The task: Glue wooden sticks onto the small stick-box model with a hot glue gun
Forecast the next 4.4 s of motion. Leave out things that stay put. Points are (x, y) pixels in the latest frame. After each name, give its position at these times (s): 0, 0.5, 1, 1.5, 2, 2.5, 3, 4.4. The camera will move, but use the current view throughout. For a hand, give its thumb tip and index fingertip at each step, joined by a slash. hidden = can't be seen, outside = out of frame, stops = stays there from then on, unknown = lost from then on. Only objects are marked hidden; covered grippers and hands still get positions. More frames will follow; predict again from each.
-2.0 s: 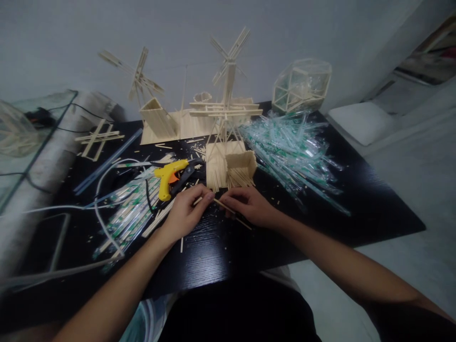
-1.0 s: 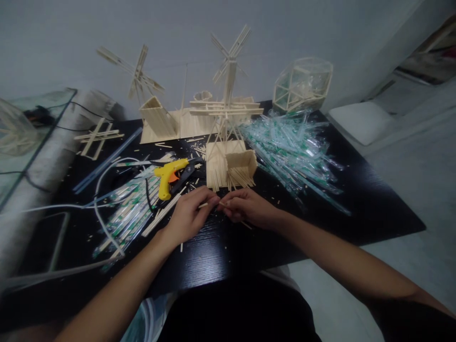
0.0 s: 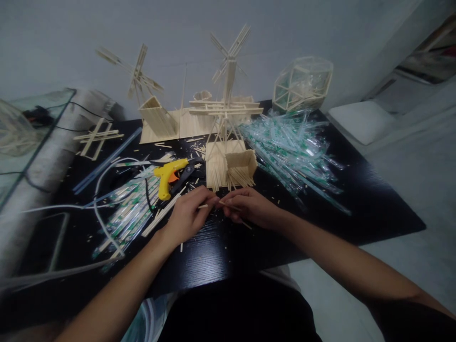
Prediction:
short wooden stick: (224, 205) (225, 206) (223, 205) (224, 208) (225, 205) (226, 189) stops
left hand: (215, 200)/(217, 205) (214, 200)/(217, 206) (214, 199)/(215, 206) (218, 203)/(215, 213) (212, 196)/(208, 208) (209, 194)/(210, 199) (216, 200)/(215, 204) (215, 197)/(215, 201)
right hand: (225, 203)/(221, 208) (221, 205)/(220, 211) (220, 205)/(219, 212) (218, 218)/(222, 218) (212, 214)/(221, 213) (222, 195)/(220, 196) stops

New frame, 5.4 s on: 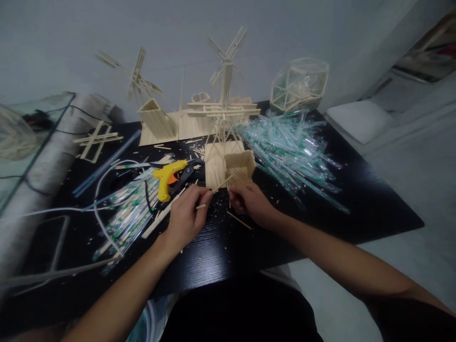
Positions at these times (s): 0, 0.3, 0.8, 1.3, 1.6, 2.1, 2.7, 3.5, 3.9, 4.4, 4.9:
short wooden stick: (222, 184) (222, 184) (229, 191) (225, 188) (224, 191) (223, 195) (223, 197) (219, 199) (221, 199) (218, 201) (213, 207)
left hand: (208, 193)/(209, 198) (208, 194)/(210, 200) (215, 199)/(217, 204) (213, 197)/(212, 209) (215, 197)/(214, 208) (221, 199)/(225, 200) (224, 199)/(222, 209) (224, 193)/(219, 214) (224, 199)/(222, 207) (224, 197)/(219, 213) (223, 197)/(219, 209)
right hand: (228, 186)/(233, 200) (220, 196)/(224, 194) (220, 195)/(222, 201) (221, 191)/(224, 198) (229, 181)/(227, 190) (224, 187)/(225, 190) (224, 189)/(227, 193) (221, 192)/(225, 197) (223, 188)/(226, 192) (221, 193)/(226, 198) (220, 195)/(223, 198)

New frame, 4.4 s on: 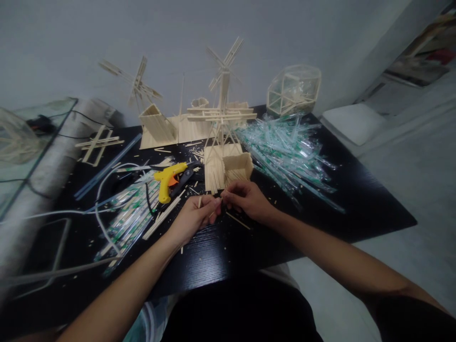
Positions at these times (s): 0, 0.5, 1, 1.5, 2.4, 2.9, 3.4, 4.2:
short wooden stick: (199, 202) (199, 200) (201, 199) (199, 201) (202, 201) (204, 206) (209, 211) (202, 205)
short wooden stick: (217, 202) (213, 208) (215, 206) (212, 208) (217, 205) (220, 215) (219, 210) (220, 203)
left hand: (223, 198)/(219, 214) (221, 198)/(218, 210) (220, 203)/(222, 206) (221, 199)/(217, 211) (225, 202)/(220, 209) (229, 211)/(221, 221) (226, 209)/(220, 218) (214, 197)/(209, 211)

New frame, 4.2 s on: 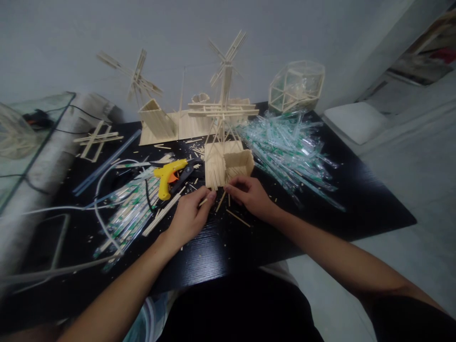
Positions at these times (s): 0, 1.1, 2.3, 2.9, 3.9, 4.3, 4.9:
short wooden stick: (202, 202) (204, 207) (202, 205) (204, 208) (200, 202) (204, 204) (195, 193)
short wooden stick: (221, 200) (222, 209) (222, 211) (222, 206) (219, 200) (219, 198) (202, 210)
left hand: (215, 194)/(209, 209) (221, 203)/(223, 208) (213, 200)/(213, 206) (219, 204)/(221, 205) (216, 195)/(218, 192) (222, 200)/(221, 203) (209, 191)/(199, 205)
right hand: (222, 187)/(228, 192) (220, 194)/(224, 199) (217, 197)/(223, 200) (219, 191)/(226, 196) (221, 188)/(223, 192) (221, 191)/(222, 191) (235, 218)/(234, 217)

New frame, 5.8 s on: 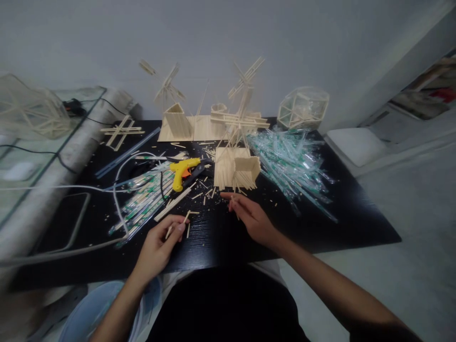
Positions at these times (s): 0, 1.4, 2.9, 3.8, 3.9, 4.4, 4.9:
short wooden stick: (169, 232) (172, 235) (163, 231) (160, 231) (163, 230) (216, 221) (218, 227)
short wooden stick: (185, 219) (190, 220) (186, 219) (183, 218) (186, 219) (224, 216) (225, 224)
short wooden stick: (233, 201) (224, 222) (272, 215) (233, 222) (241, 213) (247, 222) (253, 215)
left hand: (185, 223)/(188, 223) (189, 227)/(190, 227) (181, 223)/(185, 226) (179, 222)/(183, 227) (182, 222)/(184, 227) (222, 219)/(216, 223) (194, 197)/(188, 208)
right hand: (230, 203)/(226, 212) (221, 225)/(221, 226) (272, 204)/(260, 214) (228, 214)/(215, 222) (232, 212)/(222, 217) (241, 222)/(239, 200) (252, 206)/(252, 207)

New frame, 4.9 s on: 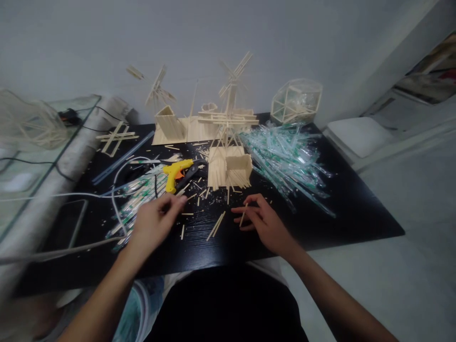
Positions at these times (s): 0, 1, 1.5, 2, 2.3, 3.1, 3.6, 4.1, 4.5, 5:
yellow hot glue gun: (175, 171) (166, 168) (188, 181) (184, 180) (185, 179) (187, 181) (187, 180) (184, 179) (191, 182) (191, 183)
short wooden stick: (219, 224) (219, 224) (219, 224) (215, 227) (215, 227) (215, 226) (214, 225) (213, 214) (209, 206) (208, 207)
short wooden stick: (244, 214) (242, 203) (220, 222) (220, 226) (218, 226) (217, 226) (217, 225) (216, 213) (212, 205) (210, 206)
left hand: (186, 199)/(181, 210) (175, 178)/(172, 182) (196, 192)/(192, 202) (195, 190)/(189, 201) (196, 190)/(191, 197) (198, 190)/(193, 196) (198, 189)/(194, 195) (203, 193)/(198, 196) (213, 202)/(207, 201) (212, 203)/(204, 197)
right hand: (244, 205)/(245, 206) (238, 209)/(242, 193) (214, 241)/(221, 211) (205, 240)/(223, 213) (206, 239)/(223, 213) (215, 241)/(218, 208) (212, 239)/(215, 207) (215, 231)/(223, 191) (211, 220)/(212, 189) (208, 223)/(212, 189)

